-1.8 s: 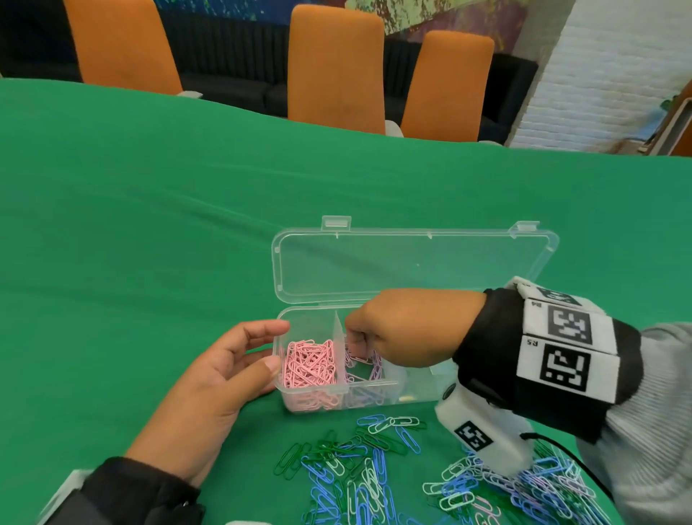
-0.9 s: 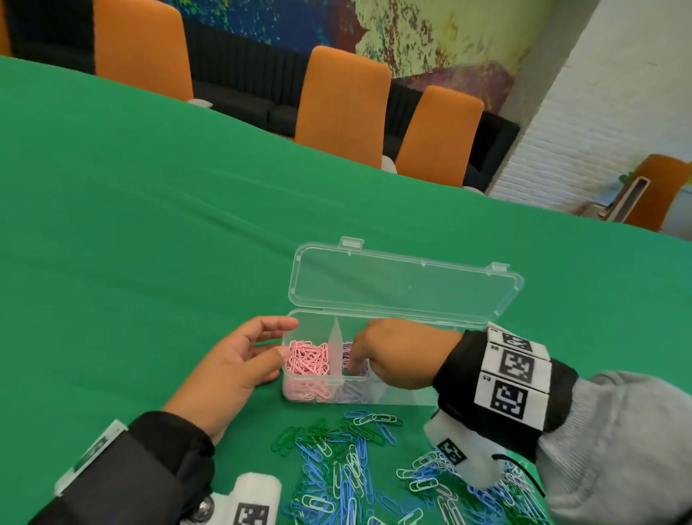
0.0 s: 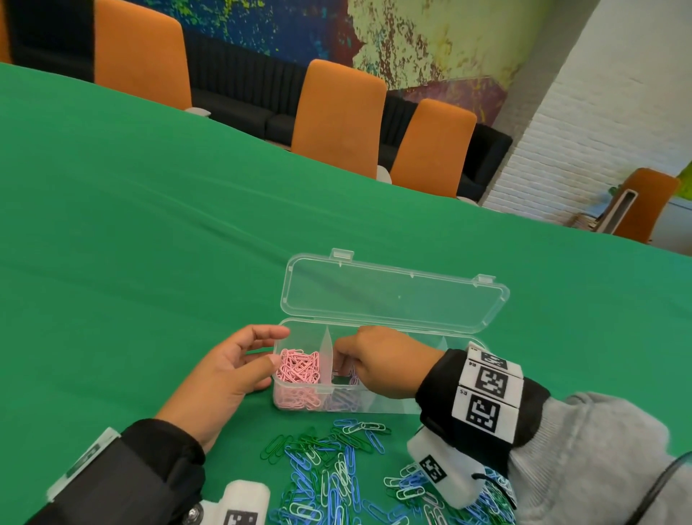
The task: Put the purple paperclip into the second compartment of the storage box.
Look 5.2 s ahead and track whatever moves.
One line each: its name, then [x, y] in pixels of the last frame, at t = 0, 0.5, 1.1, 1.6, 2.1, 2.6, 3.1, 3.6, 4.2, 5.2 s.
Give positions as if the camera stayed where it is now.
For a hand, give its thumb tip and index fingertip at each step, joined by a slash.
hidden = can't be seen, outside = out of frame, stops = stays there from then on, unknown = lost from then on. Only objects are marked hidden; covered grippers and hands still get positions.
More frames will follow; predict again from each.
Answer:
right hand: [360, 359]/[333, 366] [359, 365]/[339, 379] [361, 365]/[346, 371] [361, 365]/[345, 371] [357, 365]/[343, 369] [353, 366]/[336, 358] [337, 361]/[340, 350] [339, 359]/[349, 365] [337, 354]/[338, 339] [338, 348]/[338, 328]

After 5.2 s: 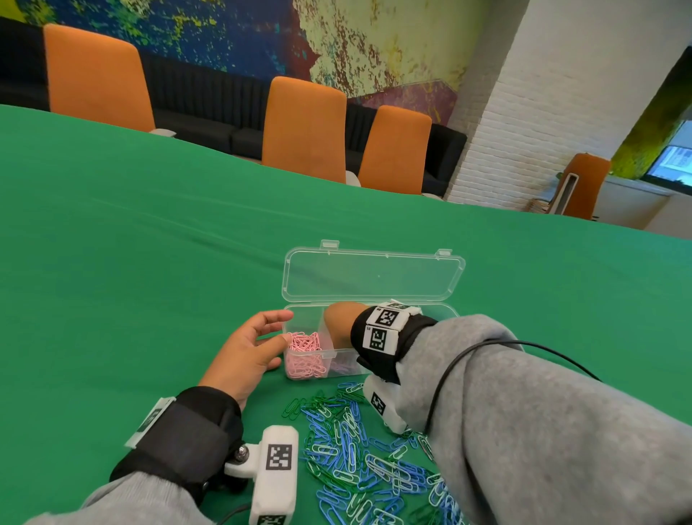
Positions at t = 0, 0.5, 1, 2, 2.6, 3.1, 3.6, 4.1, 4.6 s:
left hand: [295, 339]/[295, 316] [295, 334]/[293, 313] [294, 333]/[293, 311] [255, 326]/[262, 315] [233, 328]/[244, 316] [233, 330]/[245, 319] [231, 331]/[243, 320] [232, 330]/[245, 319] [234, 326]/[247, 316]
right hand: [333, 329]/[330, 314] [330, 338]/[329, 320] [328, 337]/[338, 341] [311, 301]/[313, 286] [346, 341]/[328, 353] [346, 316]/[322, 326] [352, 301]/[333, 315] [354, 307]/[335, 323] [370, 294]/[351, 302]

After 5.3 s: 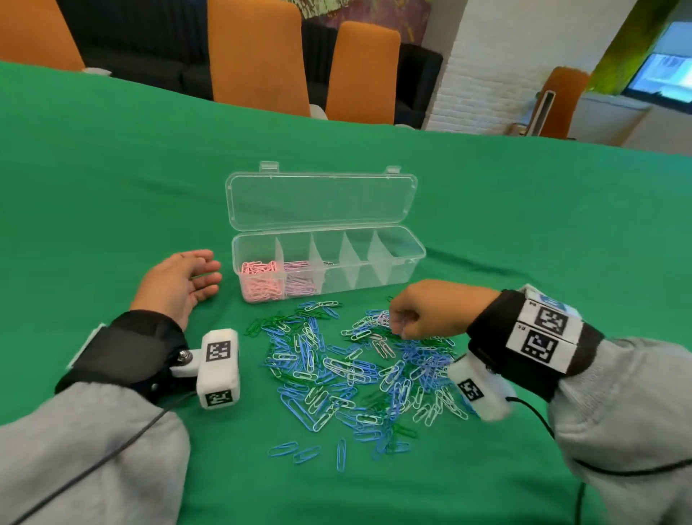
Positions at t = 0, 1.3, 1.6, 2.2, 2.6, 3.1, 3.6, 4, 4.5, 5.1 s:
first bunch of purple paperclips: hidden hidden hidden [390, 322] [401, 314] [393, 317] [384, 321] [363, 271] hidden hidden
right hand: [399, 332]/[394, 332] [370, 324]/[368, 308] [393, 322]/[383, 326] [392, 314]/[392, 309] [391, 301]/[384, 307] [374, 336]/[382, 334] [393, 327]/[394, 318] [366, 234]/[340, 252] [355, 173]/[332, 195] [428, 338]/[431, 344]

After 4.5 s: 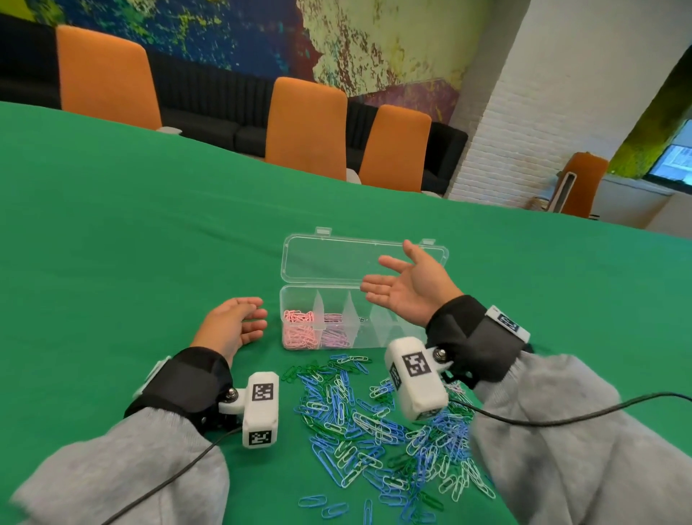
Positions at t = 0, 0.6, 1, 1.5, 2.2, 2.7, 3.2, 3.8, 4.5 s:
right hand: [397, 245]/[372, 260] [454, 405]/[457, 413] [443, 378]/[438, 383] [402, 390]/[391, 388] [400, 385]/[405, 381] [407, 385]/[403, 380] [402, 361]/[405, 353] [351, 377]/[359, 375] [399, 331]/[372, 343]

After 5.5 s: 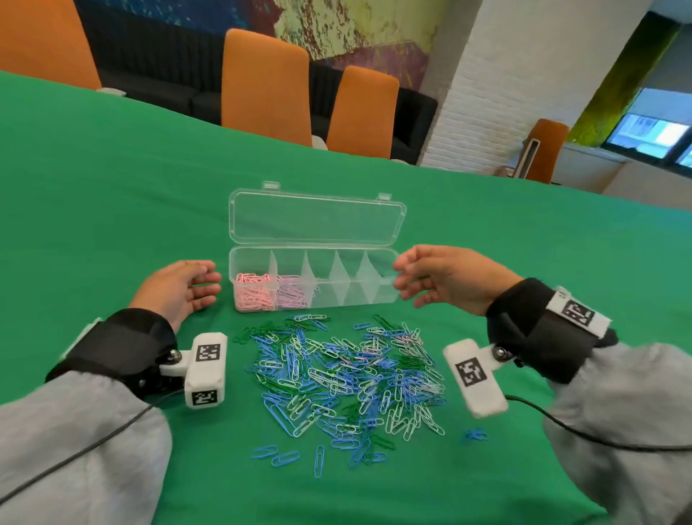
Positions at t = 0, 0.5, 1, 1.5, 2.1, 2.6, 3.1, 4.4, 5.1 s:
white paperclip: hidden hidden hidden hidden hidden hidden [423, 298] [427, 337] [427, 337]
left hand: [201, 265]/[212, 265] [205, 269]/[217, 270] [207, 270]/[220, 271] stops
right hand: [405, 277]/[398, 273] [406, 361]/[402, 361] [422, 384]/[431, 380] [432, 343]/[443, 338] [412, 337]/[413, 333] [413, 351]/[418, 346] [424, 308]/[427, 297] [416, 322]/[420, 324] [396, 339]/[405, 341]

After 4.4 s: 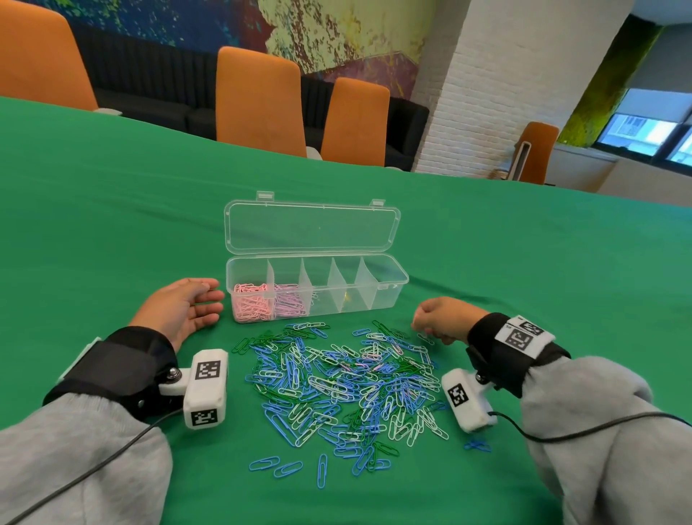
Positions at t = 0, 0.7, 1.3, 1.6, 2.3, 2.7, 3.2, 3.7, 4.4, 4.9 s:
third bunch of purple paperclips: hidden hidden [407, 318] [389, 291] hidden hidden hidden hidden hidden hidden
right hand: [415, 325]/[419, 327] [395, 343]/[404, 345] [395, 315]/[399, 315] [380, 278]/[369, 271] [353, 202]/[322, 215] [452, 361]/[449, 359] [502, 449]/[495, 447] [455, 399]/[449, 399] [375, 256]/[380, 249] [377, 334]/[370, 336]

